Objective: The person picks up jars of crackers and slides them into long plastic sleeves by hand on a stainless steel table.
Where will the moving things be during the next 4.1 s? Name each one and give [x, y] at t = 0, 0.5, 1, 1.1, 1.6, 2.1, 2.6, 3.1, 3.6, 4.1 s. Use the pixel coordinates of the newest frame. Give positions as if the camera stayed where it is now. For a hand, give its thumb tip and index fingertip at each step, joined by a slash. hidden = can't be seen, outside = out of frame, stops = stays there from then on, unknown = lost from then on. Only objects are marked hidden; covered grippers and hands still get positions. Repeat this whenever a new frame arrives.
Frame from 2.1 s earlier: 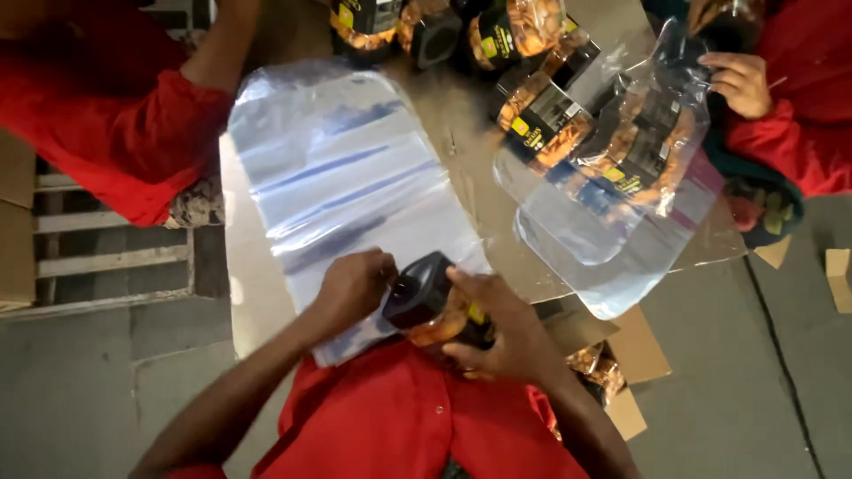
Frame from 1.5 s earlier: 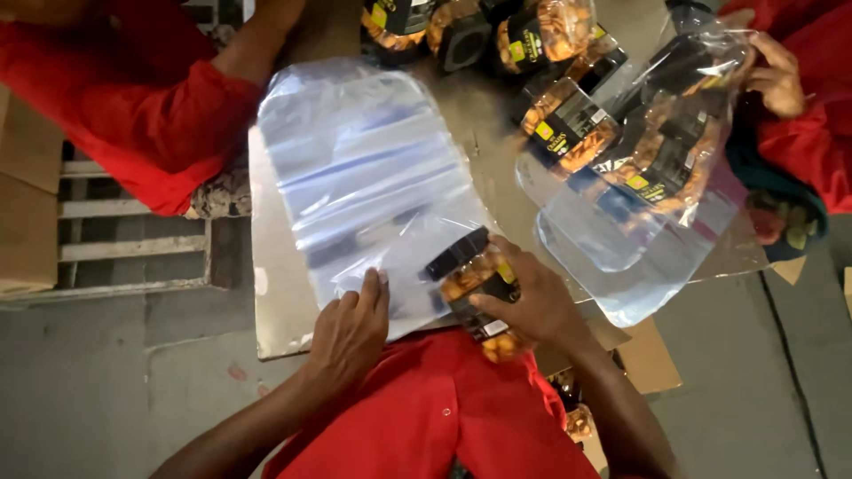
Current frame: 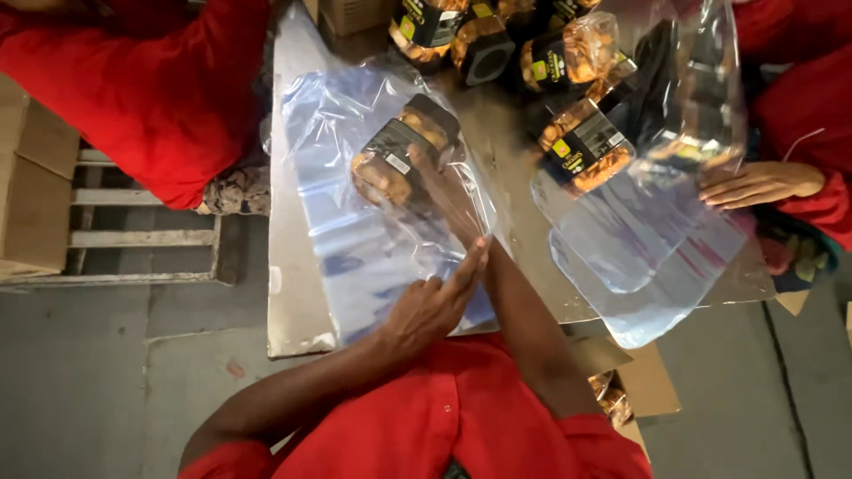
cracker jar with black lid: [405, 150] [371, 111] [388, 91] stops
cracker jar with black lid: [583, 144] [583, 144] [583, 144] [583, 144] [592, 166] [589, 231] [597, 230] [591, 234] [602, 226] [594, 220]
clear plastic sleeve: [397, 180] [398, 173] [420, 167] [414, 170] [419, 190] stops
left hand: [449, 288]/[477, 252] [466, 314]/[499, 277] [438, 313]/[480, 282] [435, 316]/[472, 284] [527, 286]/[500, 201] [549, 270]/[571, 193] [580, 270]/[577, 190] [565, 276]/[579, 193] [585, 262]/[581, 181] [582, 261]/[567, 176]
right hand: [413, 152]/[433, 133] [394, 119]/[424, 94] [493, 316]/[478, 265] [586, 268]/[567, 260] [567, 205]/[635, 181] [592, 271]/[635, 207] [566, 254]/[612, 202] [590, 281]/[606, 199] [562, 244]/[625, 195] [562, 247]/[615, 204]

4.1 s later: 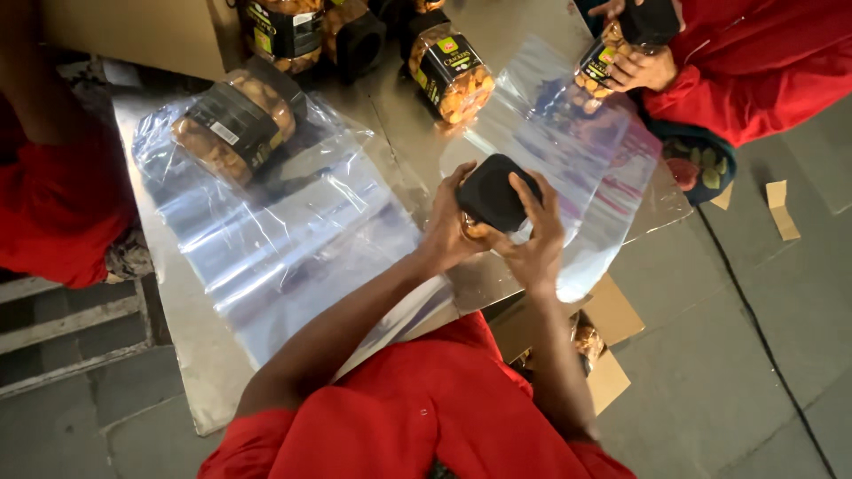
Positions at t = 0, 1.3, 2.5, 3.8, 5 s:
cracker jar with black lid: [494, 200] [490, 204] [484, 204] [492, 215] [507, 252]
clear plastic sleeve: [293, 220] [293, 220] [293, 220] [319, 245] [301, 234]
left hand: [501, 240]/[465, 161] [488, 246]/[473, 159] [364, 312]/[381, 293] [345, 298]/[356, 265] [363, 312]/[369, 280]
right hand: [473, 233]/[510, 179] [530, 218]/[518, 170] [516, 247]/[513, 235] [483, 253]/[515, 185] [496, 269]/[545, 207]

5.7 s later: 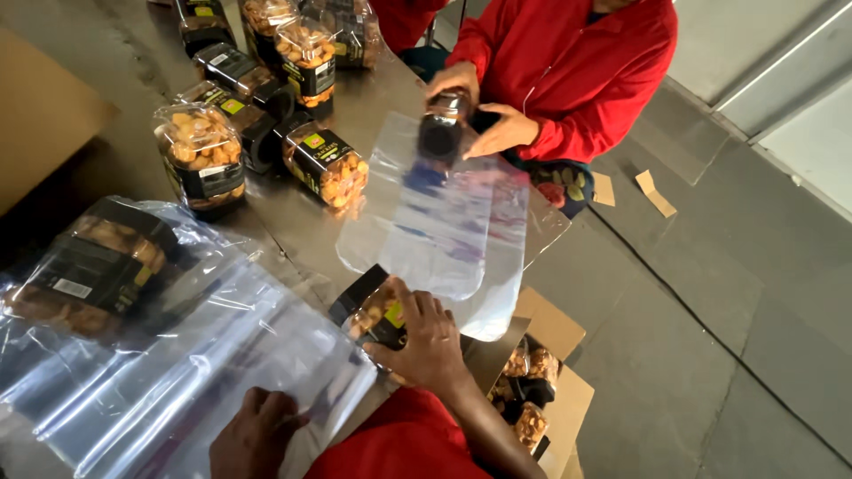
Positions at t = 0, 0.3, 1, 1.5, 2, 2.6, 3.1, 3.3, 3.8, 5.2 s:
cracker jar with black lid: [379, 319] [375, 318] [389, 317] [330, 392] [309, 393] [299, 407] [286, 408] [250, 347] [142, 324] [114, 325]
clear plastic sleeve: [193, 346] [191, 347] [182, 351] [182, 333] [197, 336] [200, 345] [191, 351] [182, 340] [178, 331] [166, 345]
left hand: [304, 419]/[289, 406] [285, 408]/[272, 409] [285, 419]/[265, 422] [259, 408]/[259, 395] [260, 430]/[254, 366] [264, 430]/[256, 367] [286, 421]/[280, 376] [303, 423]/[301, 380] [304, 420]/[306, 378] [302, 427]/[304, 383]
right hand: [368, 349]/[399, 275] [366, 359]/[389, 281] [384, 341]/[410, 260] [342, 441]/[320, 352] [337, 420]/[321, 331] [327, 428]/[306, 347] [317, 393]/[295, 325] [292, 342]/[270, 294] [212, 320]/[239, 254] [181, 337]/[166, 282]

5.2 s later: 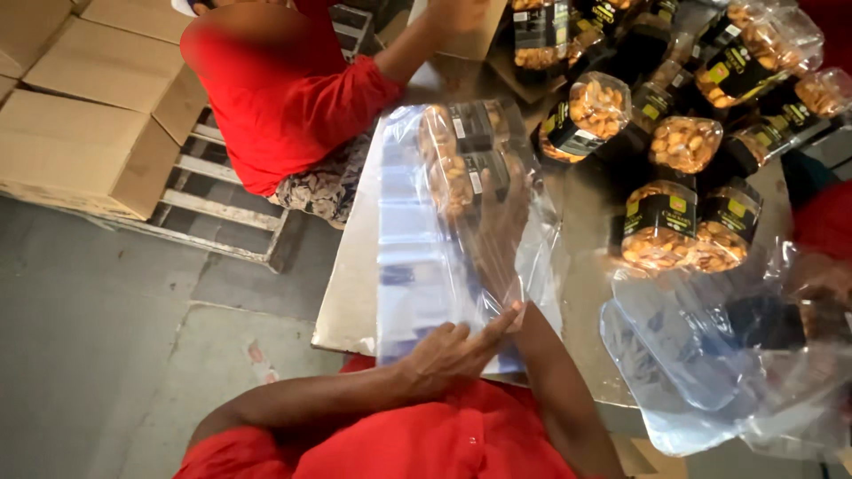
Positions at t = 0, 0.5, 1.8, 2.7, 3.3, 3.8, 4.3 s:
cracker jar with black lid: [658, 228] [658, 228] [658, 228] [642, 247] [656, 311] [634, 311] [645, 307]
left hand: [477, 350]/[506, 324] [459, 338]/[489, 312] [449, 342]/[477, 303] [481, 364]/[510, 355] [563, 335]/[583, 293] [599, 343]/[595, 265] [576, 312]/[599, 272]
right hand: [453, 216]/[487, 176] [495, 270]/[537, 227] [736, 239]/[751, 235] [644, 266]/[660, 247] [604, 347]/[669, 331] [556, 341]/[619, 360] [557, 340]/[651, 323]

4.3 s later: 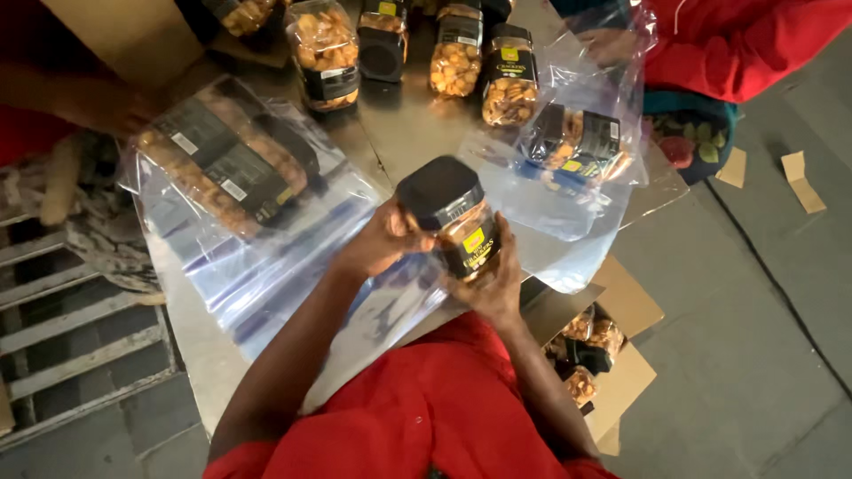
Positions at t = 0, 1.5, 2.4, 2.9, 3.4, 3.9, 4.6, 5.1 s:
cracker jar with black lid: [453, 221] [474, 218] [473, 212] [475, 212] [479, 207] [467, 208] [479, 210] [479, 210]
left hand: [434, 246]/[441, 194] [479, 259]/[455, 179] [474, 257]/[452, 172] [479, 246]/[441, 173] [484, 241]/[437, 176] [477, 247]/[450, 169] stops
right hand: [439, 276]/[505, 212] [460, 249]/[474, 181] [477, 257]/[484, 173] [440, 237]/[481, 185] [445, 226]/[485, 182] [454, 250]/[484, 171] [453, 247]/[474, 179] [452, 244]/[482, 183]

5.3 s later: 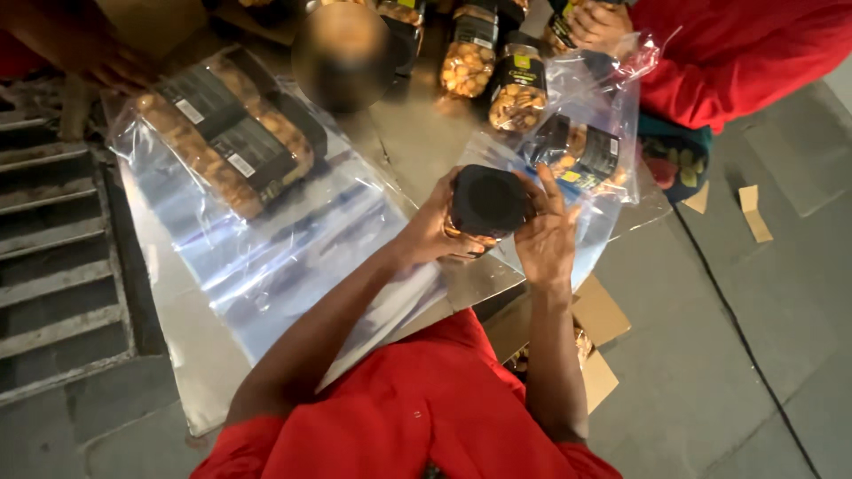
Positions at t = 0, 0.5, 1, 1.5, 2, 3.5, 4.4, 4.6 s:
cracker jar with black lid: [483, 210] [482, 210] [489, 210] [483, 205] [477, 208] [483, 279] [406, 339] [408, 287]
clear plastic sleeve: [282, 213] [282, 213] [282, 213] [282, 213] [282, 213] [301, 236] stops
left hand: [480, 249]/[469, 167] [477, 249]/[467, 163] [479, 248]/[466, 168] [484, 249]/[452, 159] [380, 297]/[398, 258] [331, 302]/[336, 289] [311, 320]/[314, 279] [311, 323]/[318, 265]
right hand: [580, 206]/[540, 167] [480, 246]/[516, 174] [465, 232]/[497, 187] [566, 236]/[547, 181] [531, 228]/[534, 198] [499, 283]/[498, 230] [407, 332]/[393, 276] [409, 281]/[418, 232]

